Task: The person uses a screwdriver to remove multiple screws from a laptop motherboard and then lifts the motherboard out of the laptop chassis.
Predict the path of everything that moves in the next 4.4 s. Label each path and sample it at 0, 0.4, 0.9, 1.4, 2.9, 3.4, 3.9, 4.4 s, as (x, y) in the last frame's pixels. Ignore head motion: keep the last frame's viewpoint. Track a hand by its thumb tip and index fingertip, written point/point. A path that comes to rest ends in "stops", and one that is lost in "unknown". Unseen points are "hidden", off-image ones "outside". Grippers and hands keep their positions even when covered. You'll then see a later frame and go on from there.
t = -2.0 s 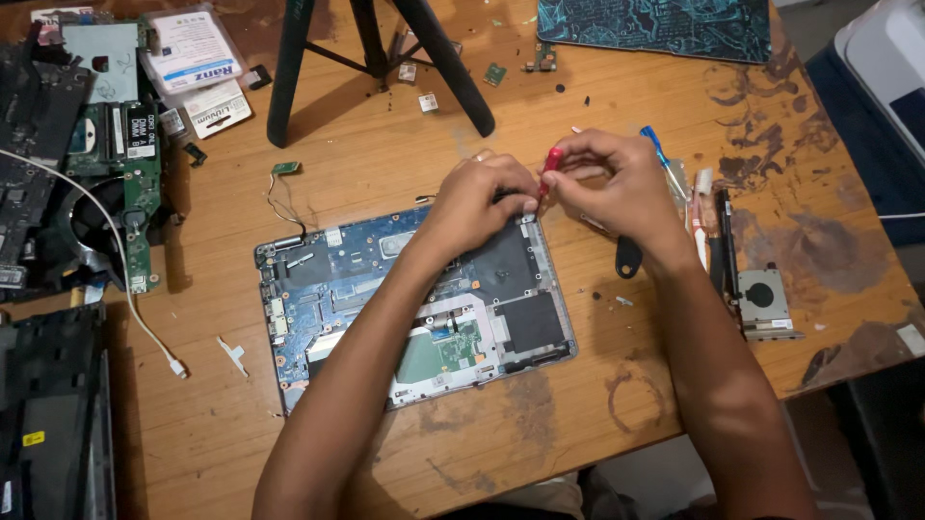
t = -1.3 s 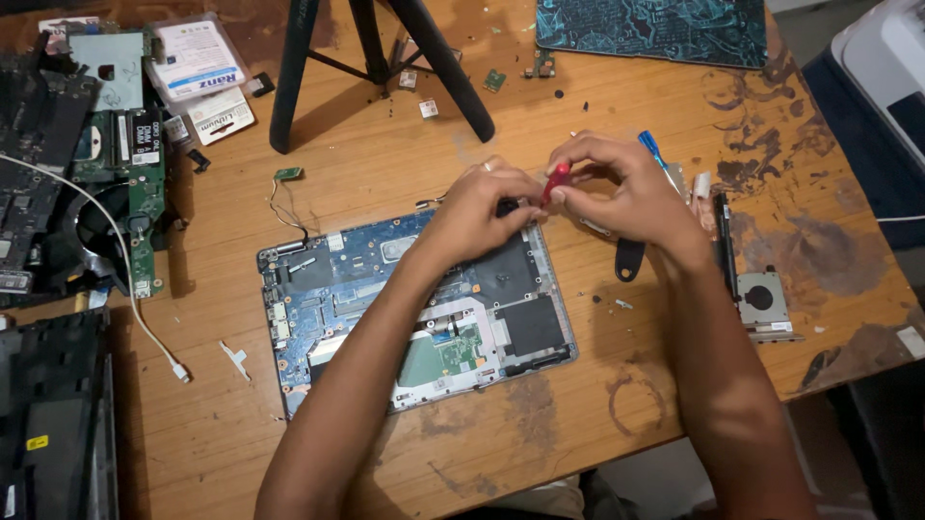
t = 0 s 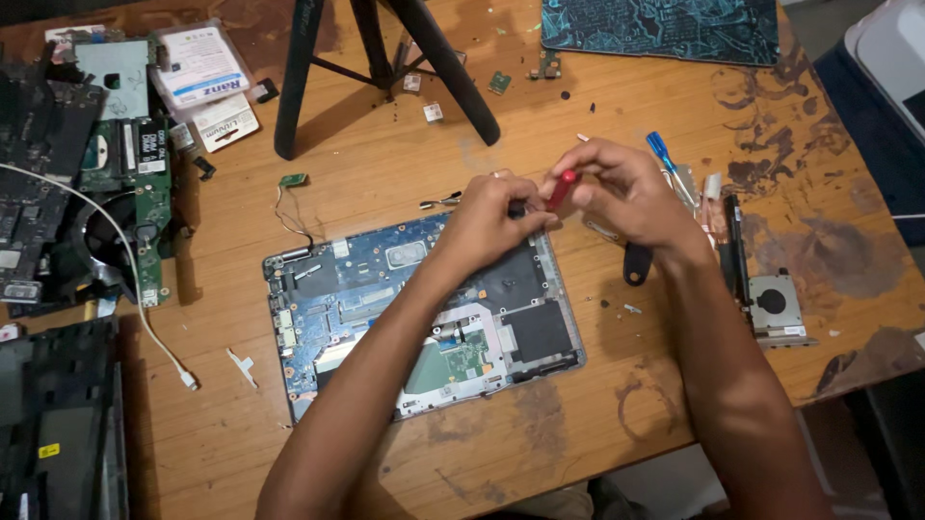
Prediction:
small red-handled screwdriver: (561, 189) (561, 188) (564, 187) (558, 184) (611, 150) (613, 153) (649, 129) (672, 121)
left hand: (554, 227)/(541, 213) (555, 224)/(547, 208) (563, 221)/(542, 205) (549, 219)/(540, 208) (543, 225)/(534, 220) (538, 204)/(531, 200) (533, 162)/(528, 164) (595, 168)/(594, 168)
right hand: (573, 198)/(560, 182) (576, 183)/(563, 176) (553, 206)/(546, 187) (570, 179)/(560, 146) (609, 148)/(609, 125) (612, 149)/(613, 125) (660, 114)/(663, 98) (689, 101)/(699, 76)

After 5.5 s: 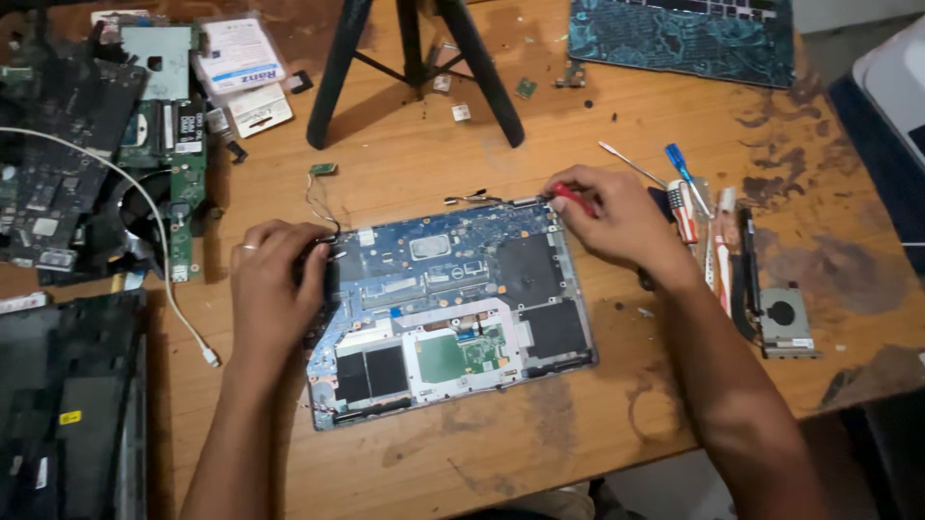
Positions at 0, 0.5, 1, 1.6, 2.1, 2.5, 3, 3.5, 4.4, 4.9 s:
small red-handled screwdriver: (568, 195) (567, 194) (568, 190) (597, 160) (599, 150) (553, 180) (543, 185) (538, 194) (528, 179) (522, 167)
left hand: (321, 245)/(324, 234) (314, 243)/(315, 233) (275, 243)/(288, 234) (284, 236)/(288, 230) (286, 238)/(291, 232) (286, 238)/(292, 234) (289, 238)/(293, 234) (289, 238)/(294, 234) (447, 197)/(444, 188) (509, 197)/(511, 182)
right hand: (557, 204)/(552, 191) (557, 204)/(552, 190) (558, 199)/(555, 186) (593, 155)/(595, 142) (599, 151)/(606, 136) (562, 176)/(565, 165) (546, 182)/(552, 170) (546, 195)/(532, 189) (527, 184)/(524, 169) (519, 175)/(533, 161)

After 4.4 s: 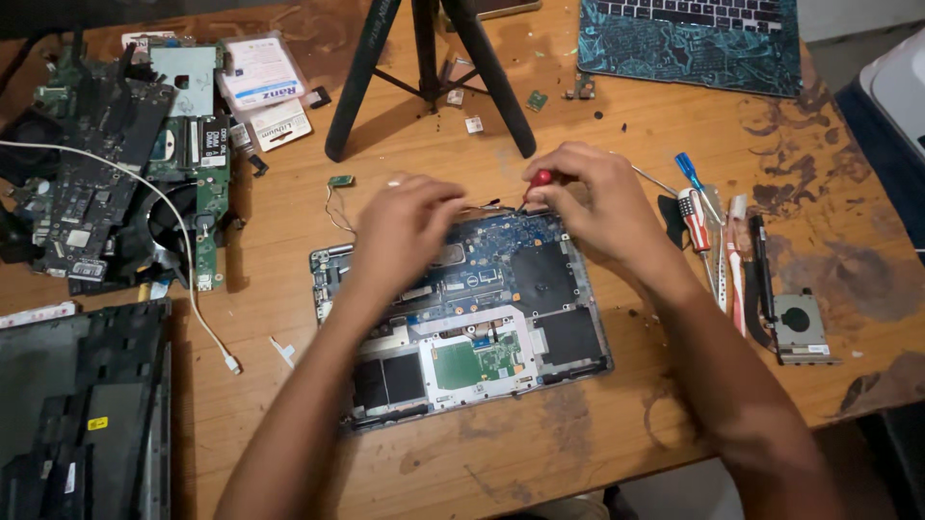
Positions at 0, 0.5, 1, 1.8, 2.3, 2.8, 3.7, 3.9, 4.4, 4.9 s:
small red-handled screwdriver: (536, 185) (531, 173) (536, 172) (531, 178) (531, 176) (539, 174) (681, 109) (687, 108) (651, 145) (614, 176)
left hand: (458, 204)/(455, 195) (518, 203)/(519, 189) (524, 202)/(518, 194) (522, 204)/(515, 199) (521, 204)/(509, 200) (509, 209)/(511, 202) (582, 169)/(581, 170) (579, 175)/(588, 175) (573, 165)/(579, 160) (339, 243)/(344, 229)
right hand: (535, 190)/(533, 175) (527, 181)/(541, 167) (537, 173)/(541, 163) (532, 186)/(525, 164) (519, 191)/(513, 163) (534, 183)/(528, 163) (676, 103)/(682, 91) (684, 102)/(691, 89) (644, 151)/(645, 149) (606, 190)/(613, 180)

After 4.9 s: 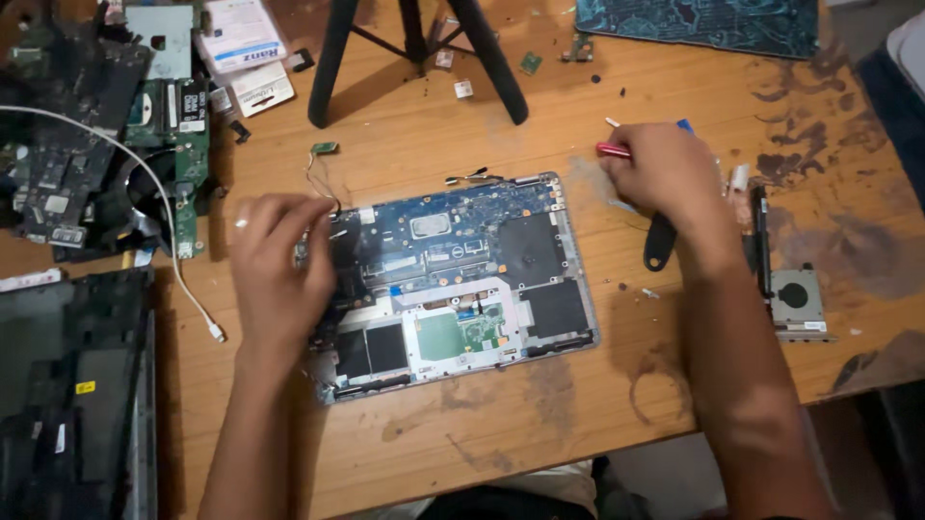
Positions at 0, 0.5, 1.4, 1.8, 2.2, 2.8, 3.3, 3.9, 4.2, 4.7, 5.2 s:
small red-handled screwdriver: (614, 150) (615, 140) (496, 214) (498, 205) (500, 207) (495, 210) (407, 197) (301, 191) (290, 205) (276, 200) (272, 201)
left hand: (322, 220)/(326, 205) (262, 233)/(263, 227) (295, 262)/(293, 266) (316, 276)/(301, 288) (385, 304)/(377, 279) (439, 338)/(404, 316) (459, 352)/(416, 307) (458, 356)/(420, 307) (455, 350)/(417, 304) (275, 235)/(269, 231) (301, 224)/(296, 222)
right hand: (606, 165)/(613, 155) (607, 149)/(615, 143) (487, 219)/(485, 201) (484, 214)/(492, 192) (482, 213)/(492, 195) (479, 224)/(485, 201) (399, 212)/(398, 169) (291, 204)/(288, 166) (283, 219)/(278, 182) (266, 208)/(254, 181) (280, 194)/(265, 183)

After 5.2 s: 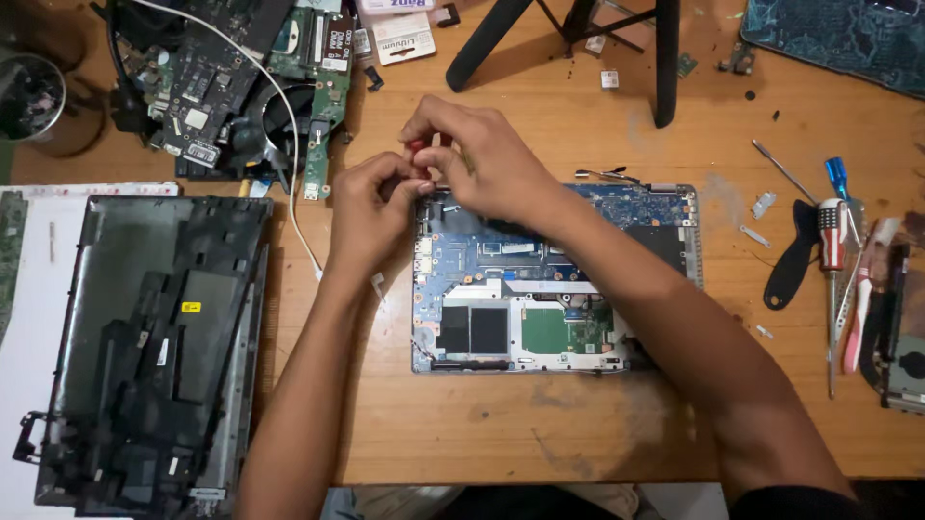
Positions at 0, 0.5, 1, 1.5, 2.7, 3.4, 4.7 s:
small red-handled screwdriver: (418, 155) (426, 149) (410, 158) (418, 149) (417, 145) (458, 163) outside
left hand: (422, 183)/(419, 180) (434, 184)/(410, 184) (432, 194)/(433, 182) (431, 191)/(426, 179) (427, 187)/(420, 178) (421, 200)/(428, 197) (736, 154)/(740, 152)
right hand: (426, 150)/(417, 135) (427, 156)/(403, 126) (413, 156)/(394, 148) (416, 155)/(412, 125) (410, 166)/(400, 152) (448, 188)/(436, 166) outside

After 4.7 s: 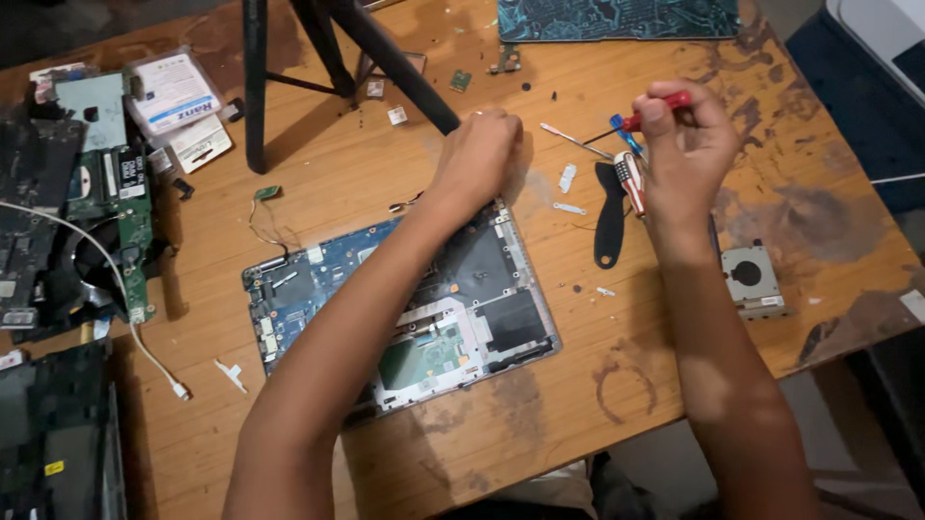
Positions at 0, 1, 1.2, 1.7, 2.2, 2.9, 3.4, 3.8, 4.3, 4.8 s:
small red-handled screwdriver: (640, 118) (631, 122) (612, 129) (399, 222) (244, 244) (231, 254) (224, 265) (211, 258) (218, 264) (234, 254)
left hand: (507, 146)/(511, 144) (464, 135)/(473, 125) (307, 166)/(310, 157) (212, 276)/(210, 271) (244, 285)/(246, 272) (264, 283)/(264, 269) (254, 282)/(251, 275) (259, 281)/(243, 260) (263, 279)/(254, 266) (267, 279)/(264, 271)
right hand: (649, 98)/(655, 90) (637, 110)/(643, 100) (616, 121)/(624, 105) (401, 216)/(402, 204) (236, 255)/(238, 233) (235, 269)/(222, 247) (215, 288)/(228, 260) (233, 262)/(204, 251) (226, 264)/(211, 247) (234, 255)/(220, 239)

